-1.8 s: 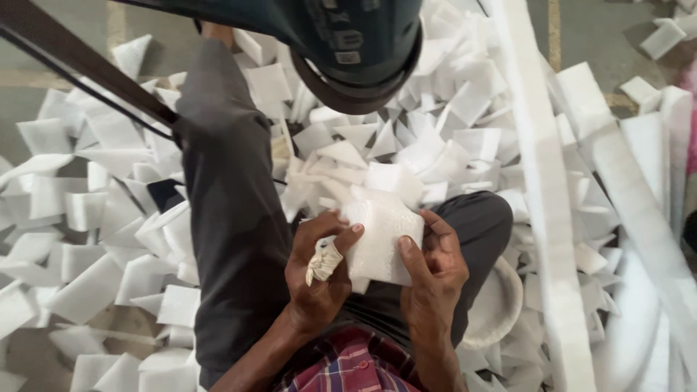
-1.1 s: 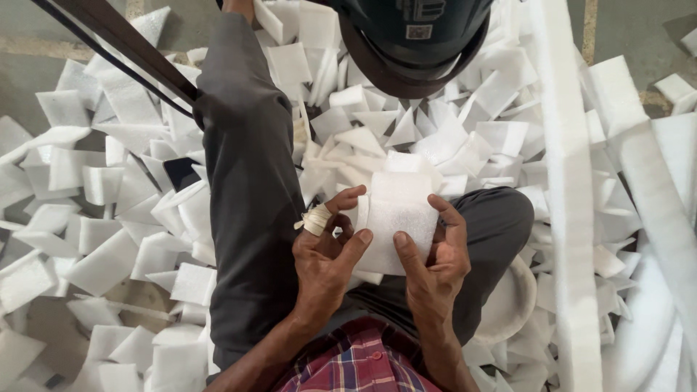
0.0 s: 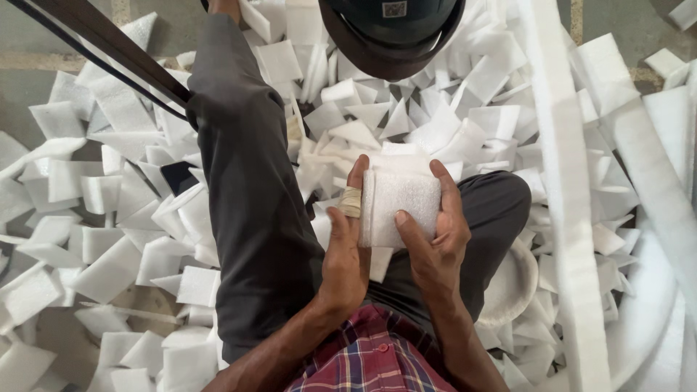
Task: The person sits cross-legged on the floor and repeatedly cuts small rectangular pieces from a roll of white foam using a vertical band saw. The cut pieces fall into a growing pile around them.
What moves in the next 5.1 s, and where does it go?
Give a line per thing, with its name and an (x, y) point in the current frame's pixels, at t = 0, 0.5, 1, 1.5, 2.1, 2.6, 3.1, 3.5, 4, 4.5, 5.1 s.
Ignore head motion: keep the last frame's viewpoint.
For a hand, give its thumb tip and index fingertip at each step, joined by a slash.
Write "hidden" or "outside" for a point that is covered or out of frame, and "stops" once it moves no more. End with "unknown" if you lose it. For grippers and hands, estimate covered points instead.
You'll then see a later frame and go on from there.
white foam corner piece: (401, 203) (402, 187) (414, 107) (396, 158) (402, 195) (425, 206) (430, 208) (438, 209) (418, 204) (374, 201) (394, 233)
dark teal heat gun: (392, 30) (392, 30) (392, 30) (392, 30) (392, 30) (392, 30) outside outside (388, 40) stops
left hand: (328, 207)/(361, 163) (297, 204)/(357, 146) (295, 95)/(356, 110) (337, 165)/(361, 134) (342, 213)/(362, 157) (287, 209)/(239, 146) outside outside (60, 100)/outside (343, 214)/(332, 163) (369, 244)/(357, 187)
right hand: (401, 215)/(433, 165) (405, 198)/(432, 150) (403, 84)/(436, 27) (392, 164)/(416, 120) (409, 202)/(423, 159) (438, 222)/(440, 206) (462, 216)/(452, 226) (467, 215)/(469, 239) (442, 230)/(453, 205) (394, 249)/(408, 214) (393, 222)/(403, 205)

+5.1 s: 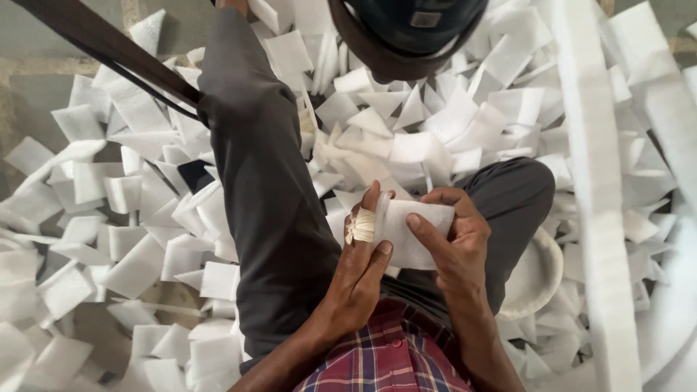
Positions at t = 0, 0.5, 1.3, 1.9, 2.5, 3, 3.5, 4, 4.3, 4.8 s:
white foam corner piece: (414, 232) (421, 238) (412, 231) (417, 176) (412, 124) (404, 193) (400, 209) (382, 232) (371, 232) (374, 212)
left hand: (387, 244)/(375, 184) (401, 246)/(386, 193) (385, 248)/(371, 194) (339, 176)/(368, 137) (410, 144)/(380, 108) (416, 228)/(378, 146) (408, 240)/(377, 166) (384, 252)/(368, 190) (372, 253)/(361, 188) (361, 232)/(332, 187)
right hand: (413, 219)/(423, 201) (421, 216)/(425, 205) (413, 207)/(410, 197) (417, 140)/(411, 131) (411, 84)/(410, 76) (401, 169)/(398, 162) (394, 187)/(398, 178) (373, 208)/(382, 198) (368, 215)/(373, 206) (386, 210)/(388, 184)

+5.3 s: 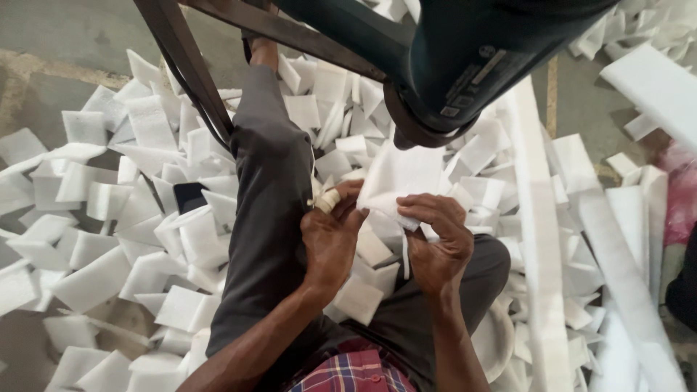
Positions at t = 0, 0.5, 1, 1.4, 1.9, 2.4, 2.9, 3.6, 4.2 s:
white foam corner piece: (401, 187) (386, 211) (462, 245) hidden hidden hidden hidden hidden hidden
folded white foam piece: hidden hidden hidden hidden (395, 210) (435, 211) (405, 229) (475, 228) (466, 224)
left hand: (369, 205)/(367, 188) (361, 241)/(357, 231) (369, 285)/(361, 272) (376, 280)/(367, 270) (375, 271)/(367, 257) (412, 213)/(411, 205) (380, 218)/(384, 209) (392, 214)/(387, 191) (414, 184)/(407, 173)
right hand: (399, 216)/(401, 207) (390, 249)/(401, 239) (485, 217)/(465, 203) (433, 149)/(439, 126) (416, 217)/(417, 204) (439, 220)/(436, 228) (434, 218)/(409, 215) (478, 238)/(491, 221) (478, 239)/(478, 216)

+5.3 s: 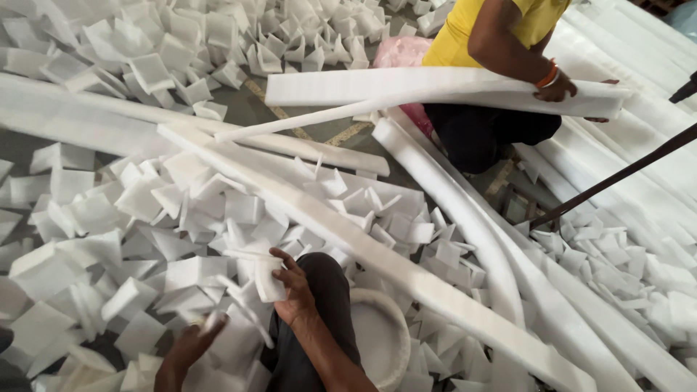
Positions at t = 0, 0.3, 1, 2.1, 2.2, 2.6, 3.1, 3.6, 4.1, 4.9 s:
folded white foam piece: (265, 272) (266, 271) (255, 293) (294, 298) (280, 304) (268, 313) (270, 316) (268, 316) (257, 325) (238, 348)
white foam triangle: hidden hidden hidden (229, 327) (225, 314) (215, 322) (229, 321) (236, 331) (223, 335) (206, 361)
left hand: (226, 317)/(221, 329) (250, 351)/(239, 325) (195, 344)/(184, 334) (212, 347)/(222, 321) (216, 348)/(225, 317) (216, 335)/(188, 319) (238, 339)/(222, 304) (244, 339)/(225, 301) (242, 357)/(214, 313) (219, 384)/(188, 331)
right hand: (273, 275)/(271, 252) (274, 269)/(273, 247) (263, 294)/(265, 264) (298, 296)/(299, 269) (288, 307)/(297, 274) (274, 314)/(280, 316) (274, 312)/(279, 275) (274, 310)/(280, 277) (264, 311)/(269, 280) (231, 336)/(236, 312)

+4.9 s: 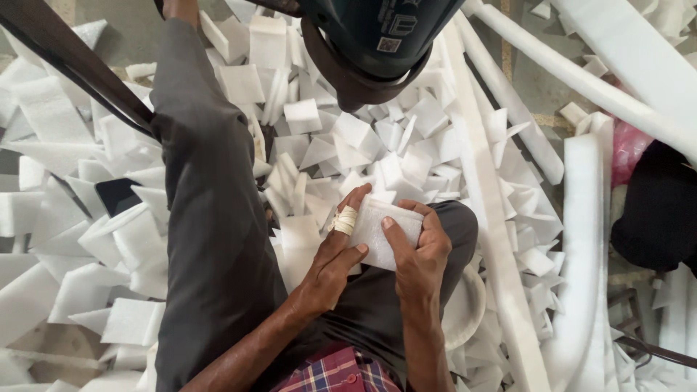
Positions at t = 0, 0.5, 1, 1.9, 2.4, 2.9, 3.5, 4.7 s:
folded white foam piece: (389, 233) (383, 231) (377, 229) (380, 174) (369, 165) (369, 206) (363, 214) (378, 227)
white foam triangle: (358, 221) (355, 218) (352, 214) (345, 169) (345, 158) hidden hidden (339, 216)
left hand: (362, 247)/(364, 188) (359, 245)/(355, 191) (321, 229)/(349, 189) (272, 154)/(349, 145) (308, 148)/(338, 125) (358, 225)/(336, 173) (331, 218)/(332, 183) (348, 235)/(337, 184)
right hand: (389, 219)/(399, 203) (381, 216)/(389, 200) (375, 216)/(386, 197) (370, 161)/(387, 144) (360, 139)/(371, 122) (359, 198)/(371, 182) (351, 205)/(362, 186) (383, 247)/(409, 197)

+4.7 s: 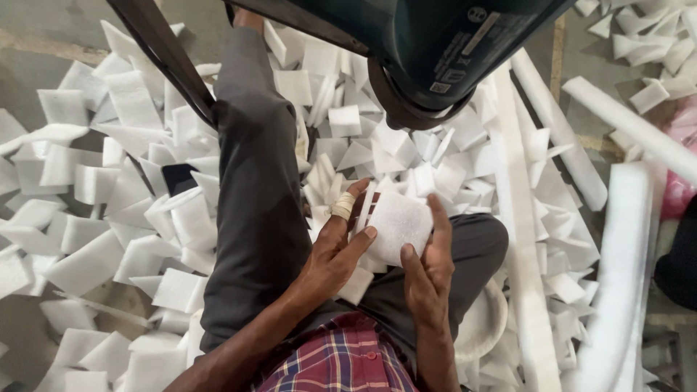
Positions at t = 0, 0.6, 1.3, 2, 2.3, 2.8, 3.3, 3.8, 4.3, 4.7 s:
folded white foam piece: (400, 226) (392, 229) (400, 187) (380, 206) (378, 227) (376, 230) (365, 224) (387, 143) (381, 222) (377, 241)
white foam triangle: (363, 213) (362, 219) (373, 179) (354, 204) hidden hidden hidden (358, 130) (351, 219) hidden
left hand: (370, 232)/(363, 183) (367, 232)/(365, 188) (323, 179)/(365, 148) (366, 217)/(354, 175) (365, 237)/(355, 195) (365, 240)/(355, 195) (351, 224)/(343, 200) (361, 156)/(357, 139) (342, 223)/(346, 200) (359, 218)/(359, 190)
right hand: (403, 246)/(432, 200) (393, 227)/(409, 200) (402, 177)/(409, 152) (373, 202)/(382, 180) (371, 221)/(380, 200) (370, 223)/(378, 201) (371, 219)/(372, 203) (392, 166)/(391, 148) (398, 269)/(390, 251) (414, 231)/(445, 189)

